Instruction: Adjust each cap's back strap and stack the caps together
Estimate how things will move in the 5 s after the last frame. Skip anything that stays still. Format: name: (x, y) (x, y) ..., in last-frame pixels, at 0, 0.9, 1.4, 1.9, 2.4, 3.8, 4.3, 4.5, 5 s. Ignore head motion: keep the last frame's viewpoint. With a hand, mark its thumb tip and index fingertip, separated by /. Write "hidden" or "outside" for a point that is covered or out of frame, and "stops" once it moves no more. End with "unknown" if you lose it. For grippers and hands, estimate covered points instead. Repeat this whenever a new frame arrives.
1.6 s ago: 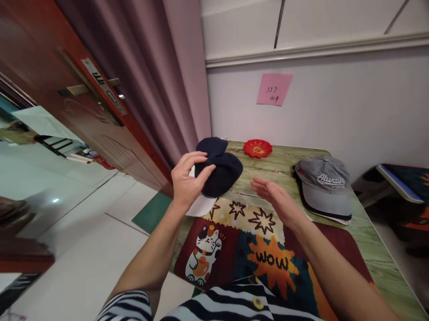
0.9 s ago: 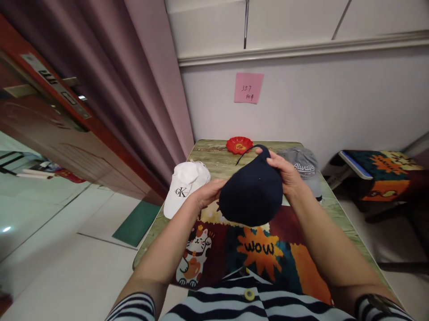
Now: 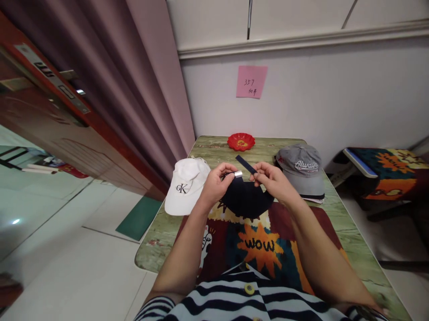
left hand: (236, 175)/(237, 171) (240, 176)/(236, 180) (234, 175)/(230, 178) (236, 177)/(232, 179) (236, 177)/(232, 179) (243, 187)/(239, 186) (241, 188)/(244, 180) (242, 190)/(242, 190) (236, 187)/(236, 186)
right hand: (250, 174)/(251, 173) (240, 175)/(242, 179) (251, 177)/(251, 181) (244, 177)/(245, 183) (243, 179)/(245, 186) (246, 186)/(246, 189) (246, 185)/(245, 187) (249, 183)/(246, 181) (255, 197)/(256, 200)

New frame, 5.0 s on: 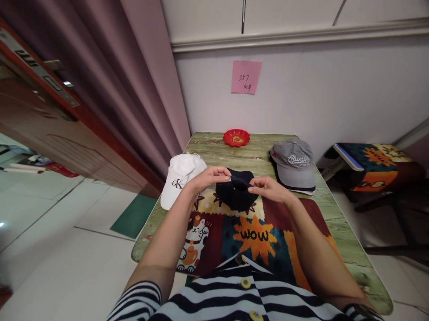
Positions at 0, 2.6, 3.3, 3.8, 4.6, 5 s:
navy blue cap: (237, 191) (299, 153) (295, 150) (291, 160) stops
white CK logo cap: (182, 179) (182, 179) (182, 179) (182, 179) (197, 160) (235, 185)
left hand: (230, 179)/(231, 179) (236, 203)/(238, 203) (235, 204)/(238, 203) (215, 183)/(214, 180) (181, 160)/(176, 169) (194, 167)/(207, 176)
right hand: (249, 190)/(250, 193) (315, 164)/(317, 165) (289, 162)/(316, 160) (285, 170)/(317, 161) (235, 160)/(227, 164) (238, 153)/(230, 147)

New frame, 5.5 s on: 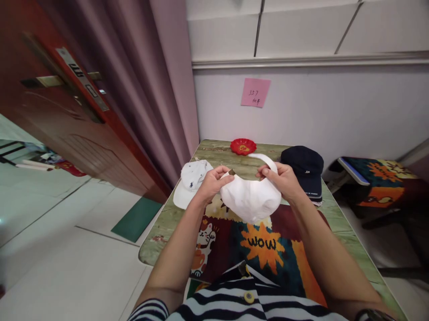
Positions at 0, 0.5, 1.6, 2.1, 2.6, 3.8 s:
white CK logo cap: (251, 196) (261, 175) (244, 219) stops
left hand: (235, 177)/(231, 175) (240, 151)/(238, 149) (240, 206)/(237, 206) (233, 206)/(229, 206) (235, 209)/(229, 207) (239, 213)/(234, 210)
right hand: (263, 170)/(261, 171) (302, 143)/(291, 142) (240, 204)/(240, 203) (261, 200)/(255, 198) (248, 210)/(245, 211) (250, 215)/(250, 217)

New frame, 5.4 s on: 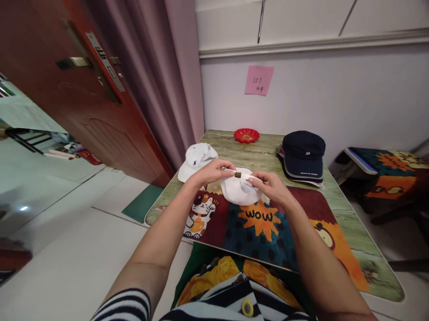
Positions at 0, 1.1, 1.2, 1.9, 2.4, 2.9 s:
white CK logo cap: (241, 188) (239, 189) (238, 186) (248, 186) (251, 177) (300, 114)
left hand: (236, 175)/(237, 176) (207, 162)/(233, 160) (210, 162)/(233, 160) (219, 164)/(240, 162) (229, 168)/(234, 166) (237, 175)/(237, 180)
right hand: (248, 180)/(248, 183) (262, 162)/(249, 158) (266, 164)/(249, 160) (284, 165)/(256, 158) (279, 173)/(258, 172) (317, 137)/(317, 134)

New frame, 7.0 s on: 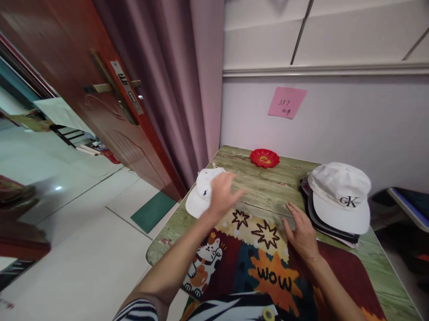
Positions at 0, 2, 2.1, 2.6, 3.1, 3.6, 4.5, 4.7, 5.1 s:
white cap with small pony logo: (204, 190) (269, 217) (265, 215) (267, 221) (262, 221) (267, 217) (256, 216) (253, 216) (256, 219)
right hand: (285, 220)/(286, 207) (289, 221)/(280, 212) (281, 208)/(279, 204) (277, 190)/(275, 194) (266, 192)/(266, 195) (302, 184)/(295, 187) (262, 194)/(261, 201) (258, 195)/(257, 202) (255, 200)/(258, 209)

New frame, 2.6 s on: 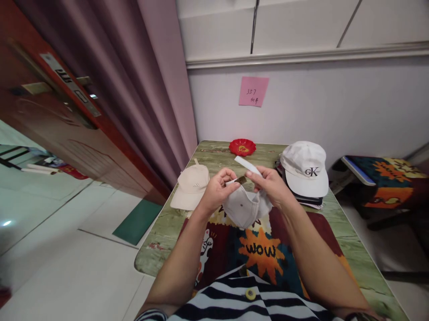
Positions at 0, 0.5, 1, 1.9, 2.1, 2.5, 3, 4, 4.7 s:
white cap with small pony logo: (245, 203) (242, 204) (245, 199) (237, 202) (234, 202) (237, 204) (237, 205) (236, 206) (236, 199)
left hand: (242, 183)/(235, 180) (241, 185)/(240, 176) (232, 180)/(231, 176) (231, 184)/(228, 176) (230, 185)/(227, 177) (231, 191)/(231, 183) (231, 194)/(231, 187) (233, 189)/(236, 193) (229, 181)/(226, 187)
right hand: (246, 172)/(247, 177) (239, 177)/(240, 180) (266, 163)/(262, 167) (236, 179)/(237, 186) (233, 181)/(234, 188) (231, 186)/(235, 194) (236, 187)/(239, 191) (237, 191)/(240, 196) (247, 188)/(243, 192)

